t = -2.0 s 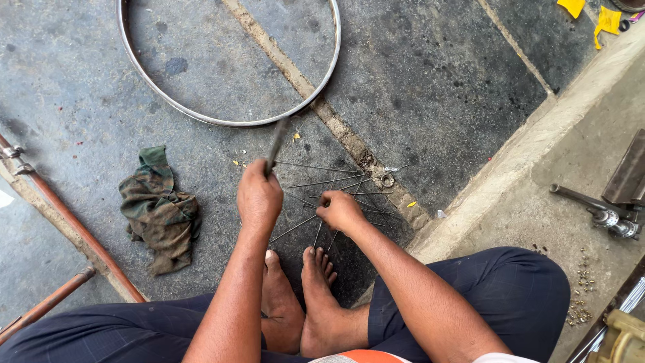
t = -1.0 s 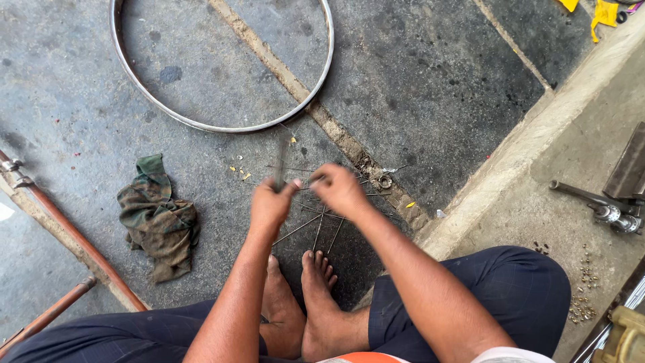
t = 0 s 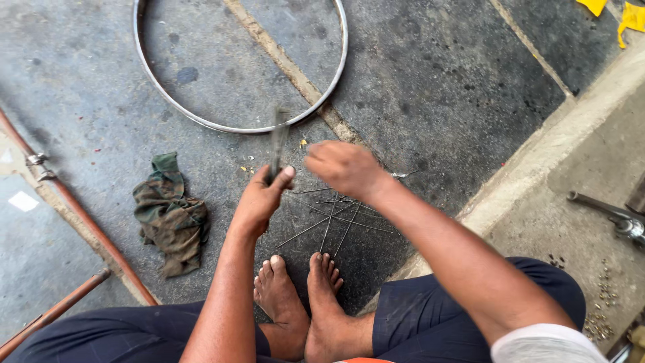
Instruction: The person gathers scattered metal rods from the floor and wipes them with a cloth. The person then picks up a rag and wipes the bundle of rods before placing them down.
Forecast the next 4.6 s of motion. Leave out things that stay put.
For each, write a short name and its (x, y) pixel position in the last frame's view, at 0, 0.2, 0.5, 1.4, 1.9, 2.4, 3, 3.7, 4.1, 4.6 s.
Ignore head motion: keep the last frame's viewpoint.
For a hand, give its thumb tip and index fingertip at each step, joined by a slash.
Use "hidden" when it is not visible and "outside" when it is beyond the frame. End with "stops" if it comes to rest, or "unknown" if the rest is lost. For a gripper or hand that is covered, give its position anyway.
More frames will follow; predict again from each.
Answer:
bundle of thin metal spokes: (274, 166) (236, 159) (189, 154) (276, 176) (261, 164) (277, 170) (282, 176) (281, 176) (290, 174) (281, 171)
left hand: (289, 171)/(286, 179) (251, 157)/(251, 157) (206, 151)/(208, 150) (286, 179)/(283, 183) (273, 169)/(271, 175) (287, 176)/(285, 182) (291, 182)/(290, 187) (289, 182)/(289, 187) (297, 182)/(297, 186) (289, 173)/(288, 175)
right hand: (314, 163)/(313, 159) (284, 154)/(275, 133) (304, 206)/(306, 194) (287, 200)/(290, 195) (379, 194)/(385, 192) (365, 198)/(372, 192) (352, 196)/(361, 197) (351, 199)/(357, 195) (355, 178)/(353, 179) (313, 174)/(315, 168)

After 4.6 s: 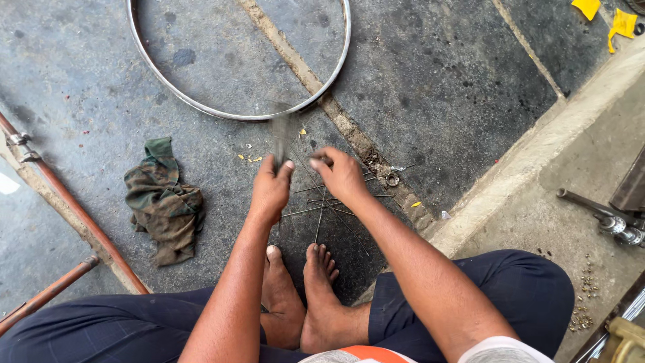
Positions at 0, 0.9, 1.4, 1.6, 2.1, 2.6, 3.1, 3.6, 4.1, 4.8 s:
bundle of thin metal spokes: (279, 161) (255, 152) (261, 151) (262, 152) (238, 131) (247, 135) (248, 137) (221, 124) (254, 137) (261, 136)
left hand: (288, 163)/(286, 166) (266, 159)/(267, 164) (272, 160)/(273, 163) (273, 159)/(273, 163) (250, 143)/(249, 148) (256, 144)/(255, 149) (258, 146)/(257, 152) (240, 136)/(241, 138) (266, 148)/(265, 153) (270, 148)/(269, 153)
right hand: (313, 165)/(315, 159) (346, 202)/(344, 196) (333, 209)/(339, 202) (340, 201)/(343, 196) (325, 208)/(322, 203) (299, 222)/(301, 218) (307, 242)/(304, 233) (356, 219)/(343, 214) (338, 232)/(336, 229) (362, 205)/(363, 196)

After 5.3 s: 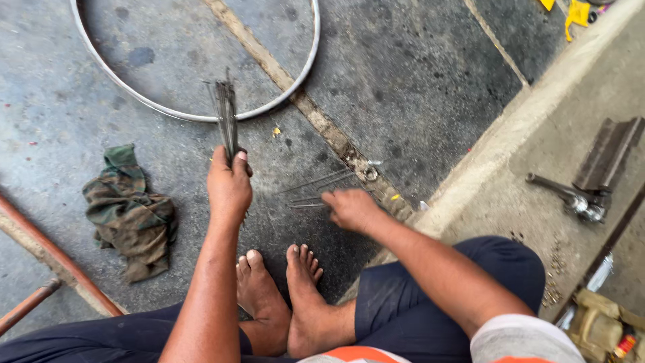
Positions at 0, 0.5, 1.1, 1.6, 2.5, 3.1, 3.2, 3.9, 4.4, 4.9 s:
bundle of thin metal spokes: (230, 141) (233, 146) (274, 163) (284, 166) (295, 161) (258, 161) (267, 161) (281, 165) (282, 189) (282, 196)
left hand: (242, 154)/(240, 159) (244, 156)/(243, 162) (285, 169)/(283, 174) (289, 167)/(292, 175) (301, 175)/(294, 176) (268, 168)/(263, 170) (273, 170)/(267, 171) (299, 178)/(292, 180) (287, 189)/(283, 180) (288, 191)/(283, 181)
right hand: (337, 212)/(332, 200) (356, 177)/(355, 174) (334, 161)/(335, 157) (297, 183)/(290, 177) (321, 147)/(317, 157) (333, 193)/(332, 191) (332, 190)/(326, 187) (303, 166)/(309, 138) (266, 198)/(272, 186) (262, 200)/(272, 193)

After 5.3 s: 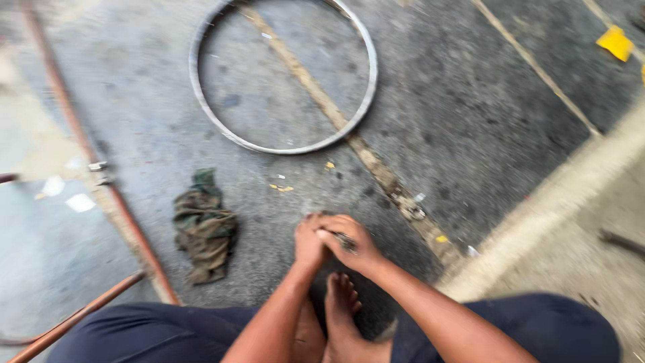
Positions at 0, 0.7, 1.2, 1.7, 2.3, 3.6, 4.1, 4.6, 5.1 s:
bundle of thin metal spokes: (338, 238) (386, 210) (386, 207) (359, 215) (349, 231) (312, 232) (249, 182) (252, 180) (237, 165)
dirty green-brown rag: (205, 228) (205, 228) (205, 228) (205, 228) (205, 228) (354, 284) (304, 274) (419, 139) (396, 156)
left hand: (331, 229)/(328, 215) (383, 251)/(381, 255) (389, 240)/(380, 249) (351, 229)/(348, 223) (345, 233)/(345, 221) (328, 242)/(326, 248) (266, 180)/(272, 191) (268, 182)/(271, 200) (256, 171)/(263, 186)
right hand: (321, 236)/(321, 232) (388, 172)/(380, 192) (385, 178)/(366, 179) (336, 210)/(339, 222) (331, 221)/(333, 230) (342, 262)/(348, 216) (313, 274)/(310, 268) (402, 158)/(409, 149) (380, 173)/(381, 172)

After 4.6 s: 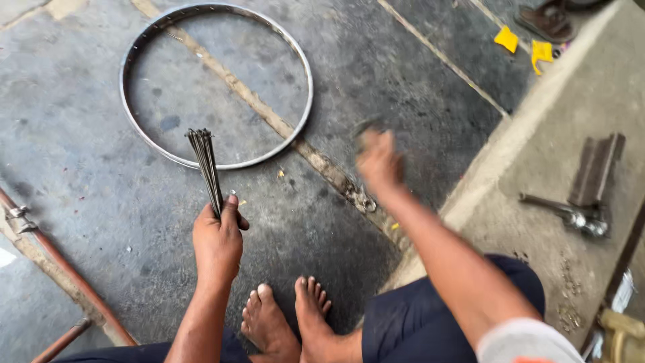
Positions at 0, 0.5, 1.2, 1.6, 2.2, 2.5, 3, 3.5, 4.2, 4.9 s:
bundle of thin metal spokes: (215, 194) (197, 180) (129, 176) (171, 176) (217, 188) (233, 182) (259, 186) (289, 215) (334, 253) (336, 245)
dirty green-brown rag: (371, 136) (355, 156) (223, 191) (368, 123) (431, 154) (284, 283) (341, 212) (486, 116) (351, 242) (347, 208)
left hand: (231, 194)/(236, 212) (218, 184)/(227, 198) (161, 176)/(177, 189) (196, 176)/(208, 192) (235, 185)/(241, 207) (250, 187)/(253, 208) (273, 192)/(271, 213) (300, 216)/(295, 238) (347, 259)/(332, 262) (346, 253)/(331, 254)
right hand: (359, 156)/(364, 147) (341, 173)/(342, 172) (236, 200)/(237, 199) (378, 147)/(367, 133) (433, 165)/(422, 152) (311, 267)/(300, 263) (365, 225)/(352, 208) (474, 126)/(485, 110) (348, 209)/(364, 219) (345, 213)/(350, 188)

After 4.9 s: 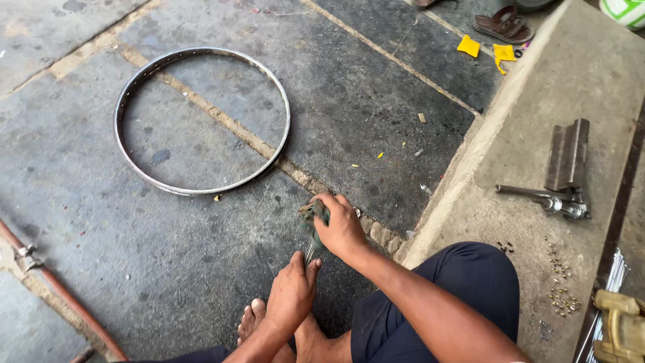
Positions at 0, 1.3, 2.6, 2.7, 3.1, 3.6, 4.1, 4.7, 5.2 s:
bundle of thin metal spokes: (308, 252) (298, 242) (304, 250) (302, 252) (304, 246) (299, 242) (296, 246) (298, 240) (305, 247)
dirty green-brown rag: (315, 217) (361, 177) (306, 217) (299, 214) (326, 191) (326, 186) (303, 213) (344, 177) (317, 195)
left hand: (318, 257)/(306, 261) (299, 253)/(295, 258) (310, 257)/(310, 268) (310, 258)/(310, 270) (306, 256)/(306, 268) stops
right hand: (312, 221)/(314, 198) (361, 161)/(354, 165) (307, 214)/(314, 196) (301, 211)/(308, 202) (332, 191)/(343, 180) (322, 183)/(323, 174) (303, 209)/(307, 192) (347, 160)/(347, 167) (324, 178)/(328, 183)

